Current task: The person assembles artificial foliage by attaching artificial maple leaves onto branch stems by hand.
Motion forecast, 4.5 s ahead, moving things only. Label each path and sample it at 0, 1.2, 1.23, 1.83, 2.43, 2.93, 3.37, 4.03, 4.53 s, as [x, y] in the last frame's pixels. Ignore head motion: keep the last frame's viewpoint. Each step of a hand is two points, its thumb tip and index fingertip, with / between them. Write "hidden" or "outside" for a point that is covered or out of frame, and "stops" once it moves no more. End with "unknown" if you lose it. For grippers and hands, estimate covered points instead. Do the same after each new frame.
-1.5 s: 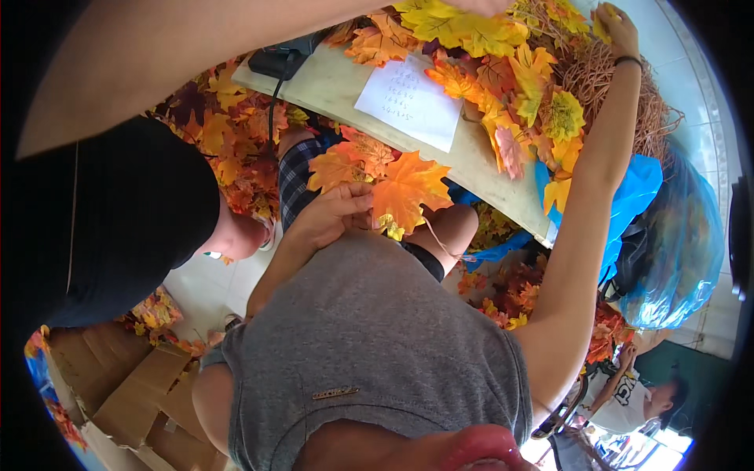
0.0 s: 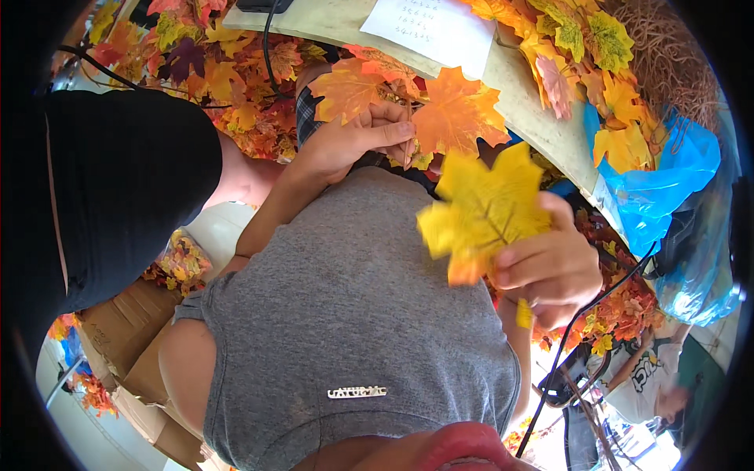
artificial maple branch garland: [403, 104] [428, 100] [429, 100] [421, 102] [430, 106] [437, 112] [444, 147] [442, 151] [441, 131]
yellow speckled maple leaf sprig: [485, 214] [436, 204] [437, 204] [431, 204] [433, 202] [457, 206] [479, 230] [466, 226] [464, 188]
left hand: [412, 128]/[410, 137] [437, 132]/[439, 128] [437, 132]/[438, 128] [431, 133]/[433, 126] [441, 138]/[439, 135] [459, 180]/[457, 162] [460, 228]/[452, 218] [448, 197]/[447, 209] [439, 189]/[448, 203]
right hand: [529, 308]/[533, 296] [462, 155]/[463, 142] [461, 154]/[462, 142] [459, 154]/[459, 145] [459, 149]/[450, 141] [472, 152]/[468, 137] [476, 189]/[487, 167] [461, 187]/[461, 176] [463, 147]/[465, 138]

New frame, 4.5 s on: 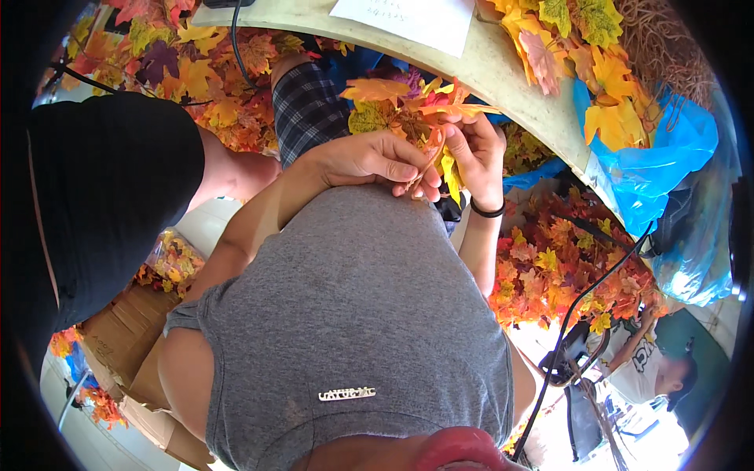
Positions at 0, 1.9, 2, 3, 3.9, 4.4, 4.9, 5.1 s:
artificial maple branch garland: [422, 112] [402, 120] [403, 120] [414, 103] [407, 103] [409, 102] [404, 102] [401, 101]
yellow speckled maple leaf sprig: [450, 171] [431, 137] [431, 139] [463, 115] [442, 105] [450, 107] [440, 105] [440, 103]
left hand: [422, 173]/[432, 187] [397, 128]/[405, 137] [399, 128]/[406, 137] [411, 126]/[414, 130] [397, 115]/[410, 115] [409, 122]/[417, 124] [404, 119]/[410, 124] [399, 121]/[408, 123]
right hand: [446, 127]/[448, 118] [425, 113]/[423, 83] [423, 120]/[425, 83] [579, 83]/[577, 87] [578, 313]/[564, 293] outside outside outside

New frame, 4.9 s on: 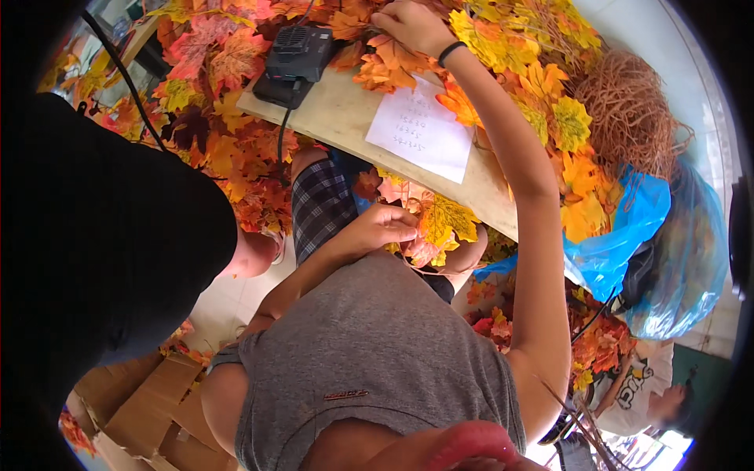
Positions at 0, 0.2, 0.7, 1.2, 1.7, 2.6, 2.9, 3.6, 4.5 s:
artificial maple branch garland: [417, 218] [415, 217] [401, 199] [411, 195] [416, 197] [424, 208] [419, 212] [437, 221] [445, 232]
yellow speckled maple leaf sprig: [445, 221] [445, 220] [425, 171] [442, 171] [454, 190] [458, 214] [456, 217] [472, 231] [480, 243]
orange maple leaf sprig: [383, 41] [389, 43] [515, 161] [442, 271] [432, 269] [450, 283] [442, 288] [445, 296] [447, 312]
left hand: [417, 233]/[420, 235] [413, 234]/[418, 235] [406, 211]/[415, 211] [424, 211]/[428, 205] [438, 222]/[438, 214] [438, 239]/[437, 234] [438, 245]/[437, 241] [445, 258]/[441, 257] [453, 269]/[446, 267]
right hand: [372, 15]/[385, 19] [381, 26]/[396, 26] [552, 116]/[542, 118] [454, 233]/[455, 225] [450, 233]/[451, 223] [462, 247]/[463, 237] [451, 249]/[454, 237] [461, 259]/[462, 245] [464, 275]/[465, 262]

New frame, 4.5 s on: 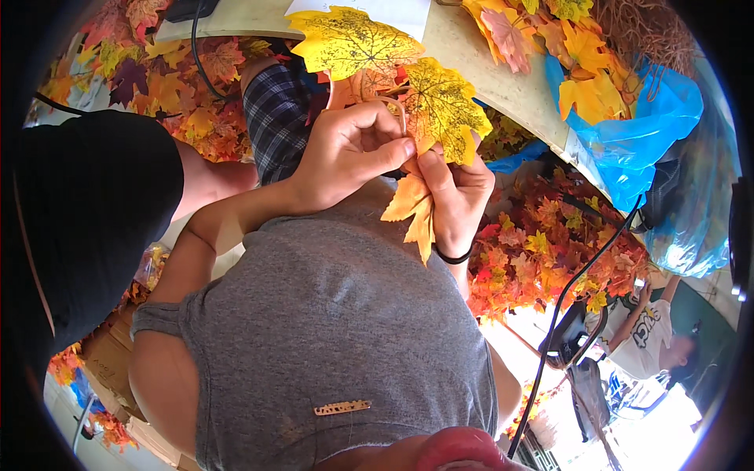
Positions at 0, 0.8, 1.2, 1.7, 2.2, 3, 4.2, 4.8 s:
artificial maple branch garland: [389, 97] [393, 113] [393, 94] [381, 84] [377, 89] [404, 126] [353, 85] [322, 60]
yellow speckled maple leaf sprig: [443, 106] [450, 129] [453, 110] [438, 91] [426, 83] [446, 120] [288, 54] [270, 46]
orange maple leaf sprig: [412, 210] [404, 219] [408, 213] [390, 189] [388, 182] [430, 211] [392, 89] [380, 38]
golden yellow maple leaf sprig: [590, 98] [590, 98] [590, 98] [590, 98] [590, 98] [588, 92] [650, 61] [339, 131]
left hand: [408, 146]/[398, 145] [406, 166]/[396, 170] [408, 142]/[421, 136] [396, 126]/[397, 124] [390, 120]/[390, 126] [411, 171]/[416, 172] [395, 118]/[391, 110] [375, 92]/[393, 75]
right hand: [428, 155]/[428, 137] [422, 174]/[425, 158] [420, 164]/[429, 151] [412, 146]/[424, 144] [402, 137]/[415, 134] [572, 72]/[580, 78] [636, 68]/[639, 69] [401, 140]/[397, 123]

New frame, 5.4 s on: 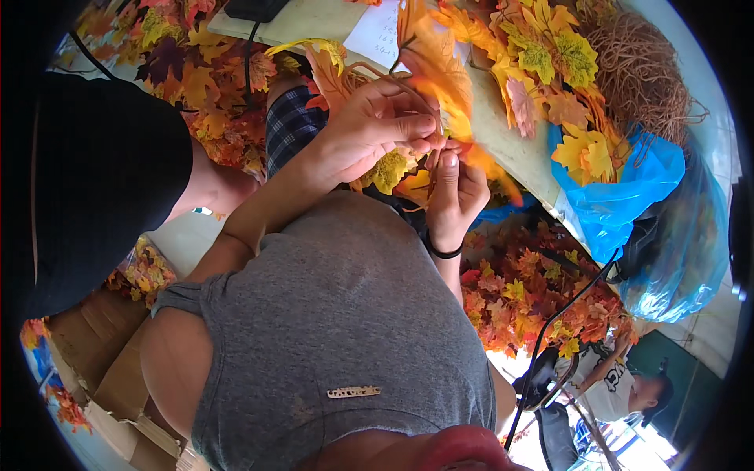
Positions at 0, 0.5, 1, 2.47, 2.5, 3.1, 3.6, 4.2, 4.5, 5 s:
artificial maple branch garland: [377, 88] [351, 65] [345, 83] [363, 113] [363, 113] [392, 107] [345, 91] [270, 104] [287, 98] [319, 67]
yellow speckled maple leaf sprig: [312, 53] [285, 26] [248, 83] [253, 117] [253, 115] [274, 72] [238, 55] [215, 74] [214, 77] [221, 65]
orange maple leaf sprig: [424, 47] [425, 39] [380, 32] [428, 61] [434, 62] [332, 76] [275, 85] [232, 133] [237, 112] [262, 42]
golden yellow maple leaf sprig: [465, 147] [459, 131] [514, 139] [518, 116] [521, 113] [322, 148] [278, 147] [225, 179] [233, 158] [241, 114]
left hand: [424, 117]/[435, 99] [407, 113]/[407, 96] [407, 91]/[408, 89] [427, 132]/[426, 132] [428, 132]/[426, 134] [369, 101]/[389, 94] [328, 100]/[351, 80] [256, 136]/[268, 110] [267, 115]/[276, 86] [316, 79]/[326, 48]
right hand: [449, 159]/[443, 146] [433, 145]/[421, 151] [497, 148]/[495, 129] [446, 135]/[456, 123] [450, 134]/[460, 123] [513, 199]/[509, 172] [368, 155]/[375, 145] [380, 180]/[387, 171] [374, 174]/[380, 165] [373, 197]/[372, 182]

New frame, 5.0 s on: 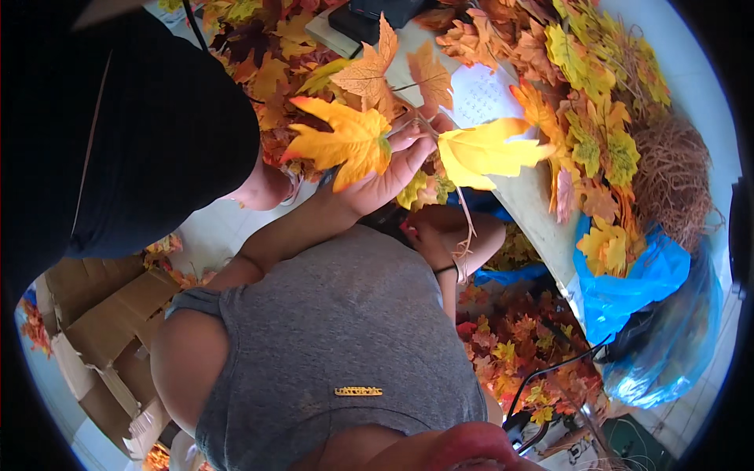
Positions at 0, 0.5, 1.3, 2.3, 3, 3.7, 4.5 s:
artificial maple branch garland: [415, 115] [447, 139] [442, 141] [444, 152] [440, 157] [404, 166] [365, 161]
orange maple leaf sprig: [370, 71] [399, 82] [397, 83] [416, 89] [405, 105] [358, 118] [337, 111]
golden yellow maple leaf sprig: [344, 141] [376, 141] [369, 145] [378, 137] [388, 159] [337, 173] [309, 160]
left hand: [411, 127]/[424, 99] [434, 131]/[467, 128] [466, 162]/[477, 155] [460, 167]/[459, 173] [452, 178]/[452, 175] [418, 199]/[435, 181] [373, 175]/[377, 189]
right hand: [405, 235]/[408, 221] [458, 284]/[476, 237] [467, 206]/[472, 194] [566, 278]/[565, 261] [500, 183]/[508, 173] [495, 178]/[507, 174] [501, 177]/[515, 176]

